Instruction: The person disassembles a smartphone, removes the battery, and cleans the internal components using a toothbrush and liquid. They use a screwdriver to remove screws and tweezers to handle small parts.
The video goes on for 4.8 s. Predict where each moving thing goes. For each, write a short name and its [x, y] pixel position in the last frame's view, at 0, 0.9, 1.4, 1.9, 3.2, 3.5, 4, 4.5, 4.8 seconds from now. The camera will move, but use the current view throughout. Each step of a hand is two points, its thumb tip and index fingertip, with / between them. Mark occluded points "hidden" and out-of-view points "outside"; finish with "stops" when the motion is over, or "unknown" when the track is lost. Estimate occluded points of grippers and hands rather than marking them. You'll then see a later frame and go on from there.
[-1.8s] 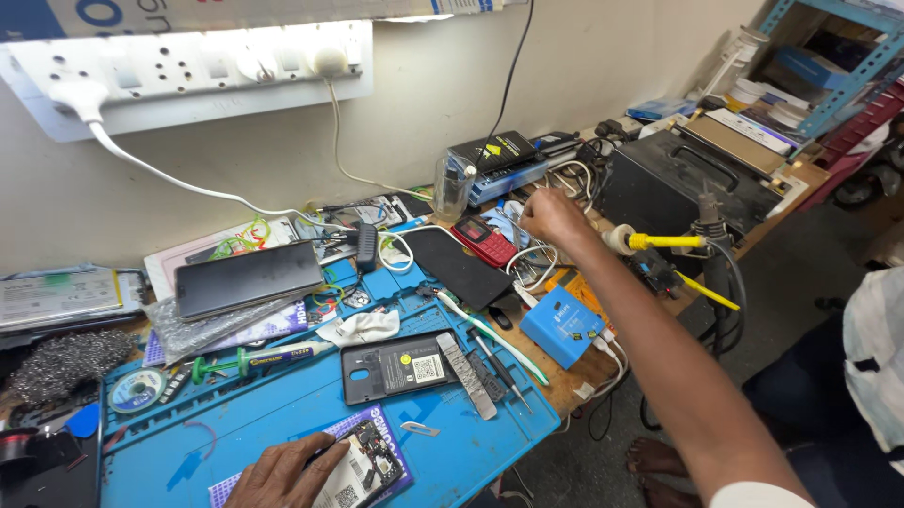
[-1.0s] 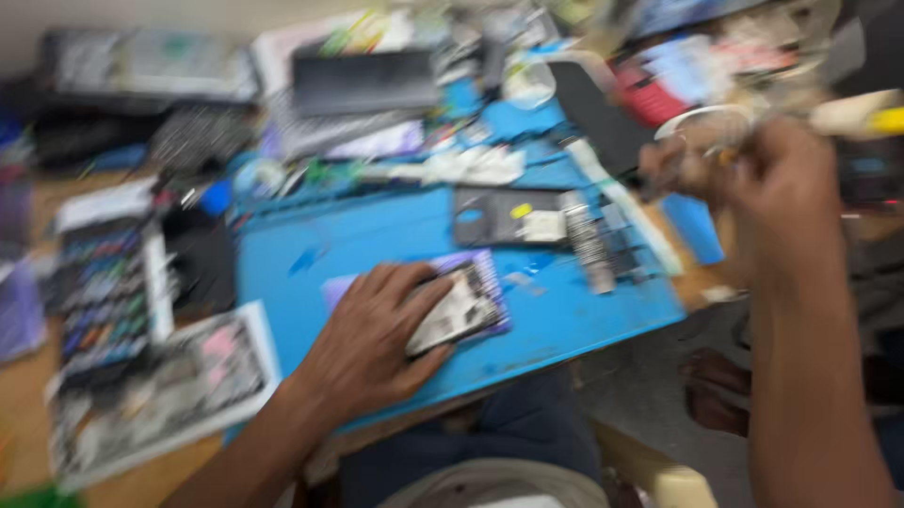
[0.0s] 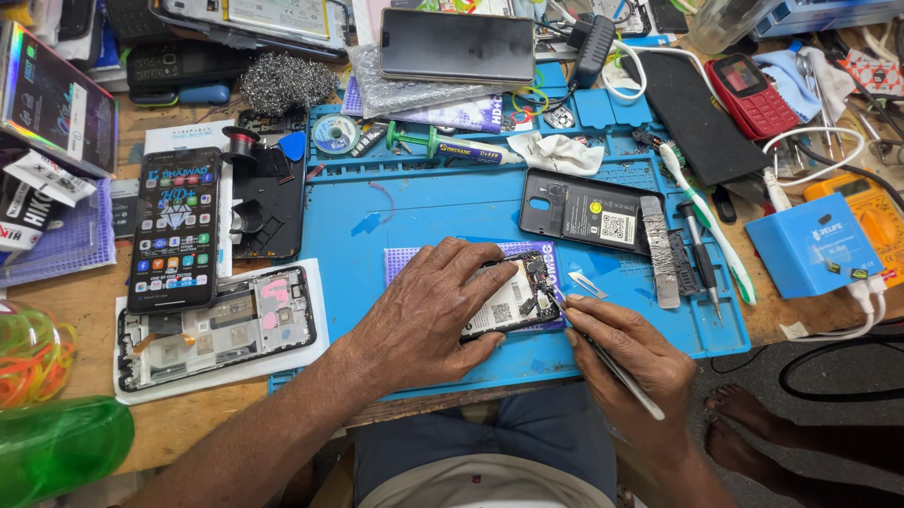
opened black smartphone with white label: [490, 301] [488, 303] [495, 310] [503, 318] [509, 325] [513, 321] [495, 330] [499, 333] [502, 337]
metal tweezers: [614, 365] [595, 380] [618, 362] [600, 356] [567, 347] [634, 347] [687, 318] [593, 349] [605, 327]
left hand: [492, 339]/[508, 265] [494, 341]/[500, 262] [500, 352]/[504, 267] [517, 371]/[508, 288] [520, 374]/[507, 293] [521, 375]/[507, 291] [538, 271]/[544, 256] [524, 273]/[523, 272] [514, 277]/[521, 276]
right hand: [570, 336]/[572, 310] [559, 345]/[559, 322] [571, 328]/[576, 305] [559, 324]/[561, 299] [567, 337]/[538, 299] [589, 319]/[589, 292] [655, 298]/[645, 283] [554, 323]/[564, 292] [578, 320]/[584, 289]

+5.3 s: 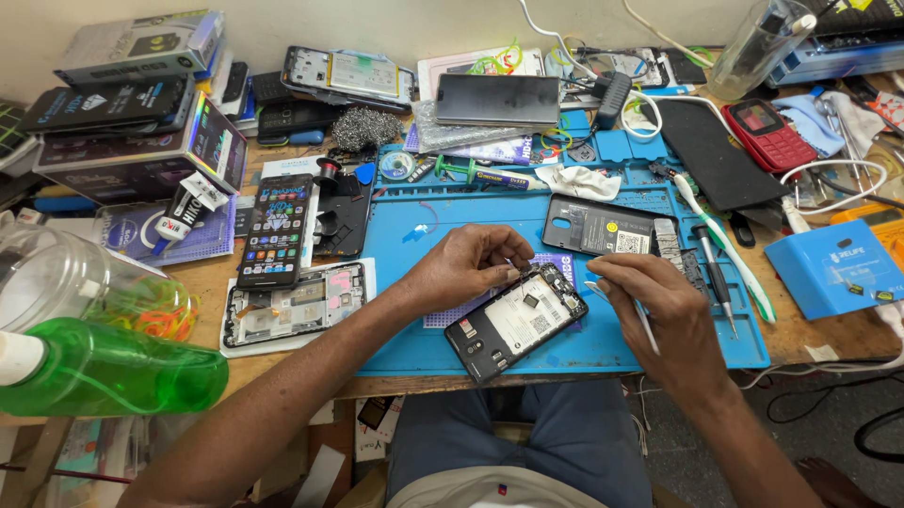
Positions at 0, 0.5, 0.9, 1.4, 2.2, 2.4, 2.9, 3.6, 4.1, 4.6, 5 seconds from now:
opened black smartphone with white label: [516, 322] [513, 321] [511, 309] [505, 313] [507, 316] [507, 316] [513, 315] [511, 319] [510, 321] [520, 303] [506, 321]
metal tweezers: [640, 313] [599, 338] [604, 335] [633, 280] hidden hidden hidden hidden hidden [616, 280] [680, 272]
small circuit board: [557, 282] [557, 293] [557, 293] [548, 278] [538, 258] [538, 254] [535, 249] [538, 267] [536, 269] [521, 276] [521, 276]
left hand: [516, 273]/[532, 259] [512, 277]/[511, 246] [478, 329]/[490, 264] [534, 256]/[537, 253] [531, 255]/[523, 272] [538, 263]/[530, 264] [532, 304]/[526, 275] [536, 306]/[537, 273] [537, 286]/[535, 278] [566, 339]/[532, 277] [526, 339]/[532, 273]
right hand: [602, 289]/[594, 267] [561, 332]/[567, 283] [589, 327]/[589, 285] [639, 310]/[660, 290] [578, 283]/[574, 266] [558, 269]/[559, 263] [561, 263]/[558, 262] [575, 279]/[562, 276] [572, 300]/[575, 285] [632, 305]/[632, 281] [659, 294]/[667, 249]

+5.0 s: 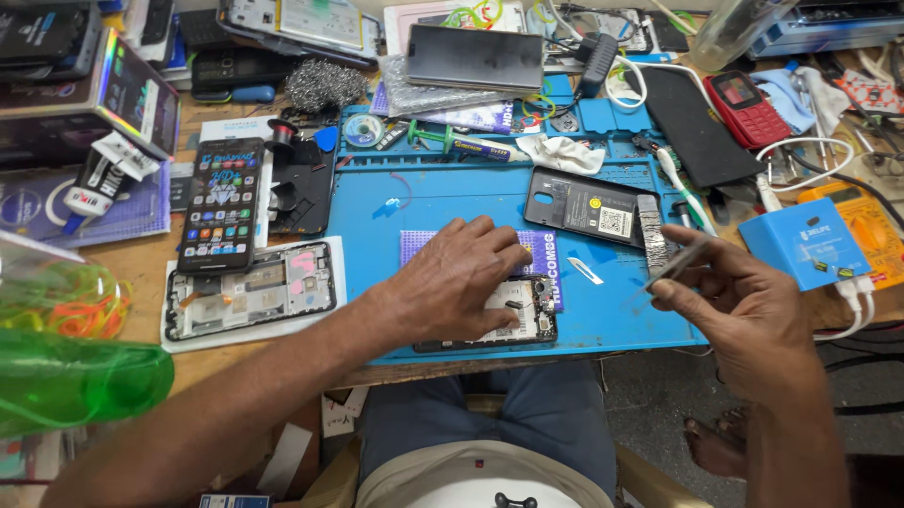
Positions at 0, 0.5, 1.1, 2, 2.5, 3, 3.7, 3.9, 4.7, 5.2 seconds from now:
opened black smartphone with white label: [494, 313] [479, 276] [472, 261] [473, 260] [475, 260] [471, 263] [466, 259] [464, 258] [463, 249] [703, 111]
metal tweezers: [678, 262] [650, 242] [608, 232] [585, 227] [664, 245] [635, 266] [611, 257] stops
small circuit board: [544, 303] [544, 303] [544, 303] [544, 303] [542, 285] [537, 283] [535, 284] [541, 296] [393, 266] [438, 264]
left hand: [515, 332]/[522, 261] [516, 335]/[536, 263] [502, 326]/[531, 282] [505, 327]/[532, 283] [535, 316]/[529, 277] [514, 256]/[505, 251] [515, 259]/[514, 247] [525, 269]/[528, 253] [385, 259]/[390, 248] [413, 264]/[417, 247]
right hand: [655, 285]/[664, 237] [604, 261]/[627, 232] [576, 246]/[596, 222] [566, 244]/[575, 218] [625, 256]/[645, 225] [625, 290]/[642, 251] [516, 306]/[544, 234] [508, 305]/[542, 229] [492, 295]/[490, 190] [694, 133]/[761, 82]

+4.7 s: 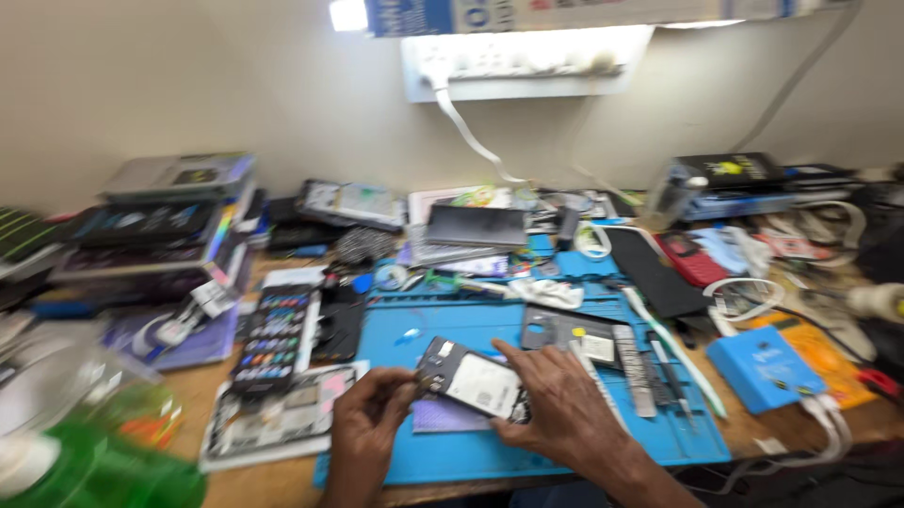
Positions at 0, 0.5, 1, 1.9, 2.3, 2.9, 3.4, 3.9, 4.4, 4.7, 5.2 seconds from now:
opened black smartphone with white label: [475, 381] [654, 282] stops
small circuit board: [424, 381] [444, 392] [525, 418] [519, 435] [526, 425] [528, 417] [527, 406] [528, 414] [537, 444] [531, 434] [525, 422]
purple screen protector packet: [459, 409] [459, 409] [459, 409] [459, 409] [459, 409] [459, 409] [459, 409] [459, 409] [492, 381] [486, 378] [478, 371]
left hand: [411, 389]/[416, 381] [434, 396]/[437, 382] [513, 412]/[520, 406] [513, 469]/[511, 445] [520, 428]/[521, 417] [522, 421]/[516, 426] [512, 408]/[512, 419] [520, 434]/[522, 400] [483, 417]/[497, 400] [500, 452]/[518, 430] [489, 420]/[504, 402]
right hand: [500, 425]/[495, 335] [652, 297]/[692, 263] [553, 425]/[542, 408] [539, 452]/[529, 433] [545, 439]/[540, 415] [532, 436]/[535, 408] [542, 427]/[537, 400] [546, 427]/[541, 412] [556, 451]/[547, 437] [555, 439]/[545, 423] [585, 467]/[583, 445]

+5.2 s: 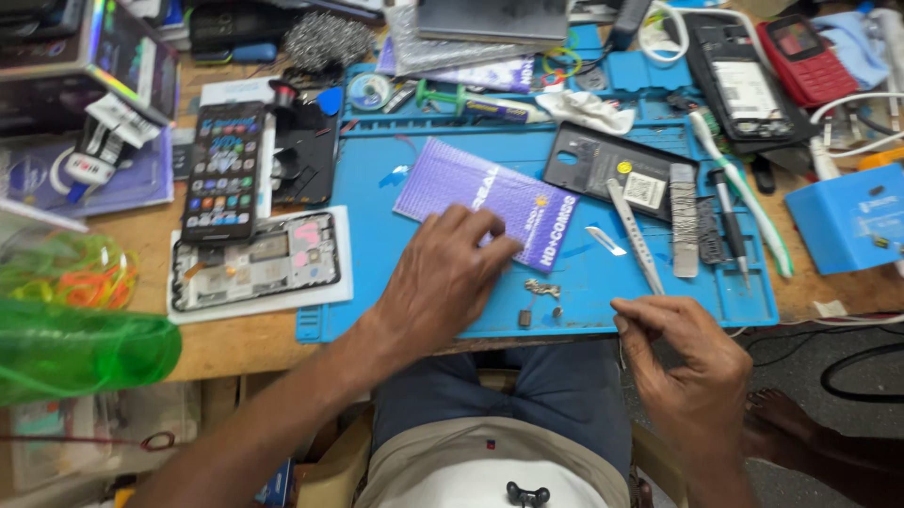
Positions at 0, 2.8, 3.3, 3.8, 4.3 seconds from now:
purple screen protector packet: [484, 203] [472, 178] stops
right hand: [617, 317]/[620, 294] outside outside outside outside

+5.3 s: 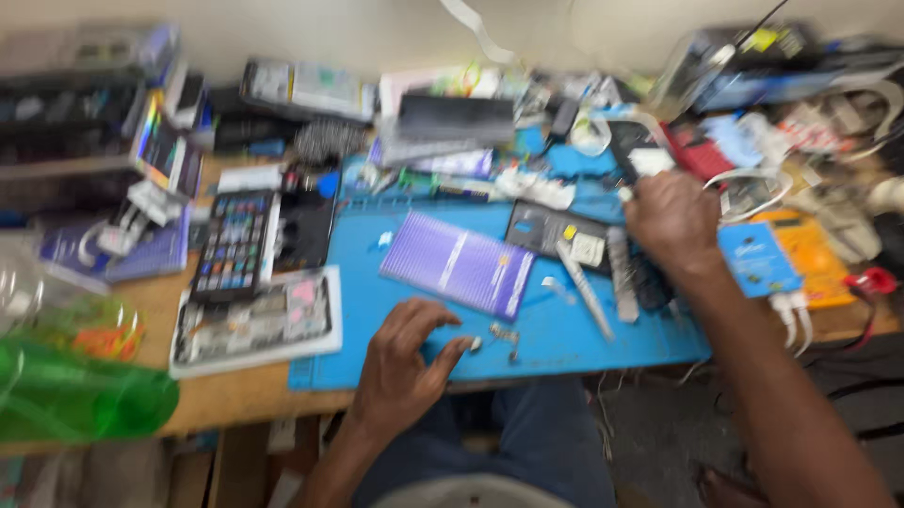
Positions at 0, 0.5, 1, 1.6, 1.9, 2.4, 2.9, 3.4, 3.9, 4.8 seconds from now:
white and green toothbrush: [629, 200] [664, 176] [486, 254] [129, 413] [127, 417] [205, 384] [625, 380] [629, 380] [612, 388] [613, 381]
green pump bottle: [78, 391] [78, 391] [78, 391] [70, 406] [74, 407] [3, 368] [106, 406] stops
left hand: [467, 342]/[454, 326] [465, 337]/[454, 322] outside [49, 381]/outside [50, 380]/outside [112, 368]/outside [487, 348]/[496, 323] [486, 376]/[503, 344] [487, 381]/[497, 347] [490, 386]/[494, 355]
right hand: [628, 203]/[646, 202] [657, 167]/[662, 162] unknown

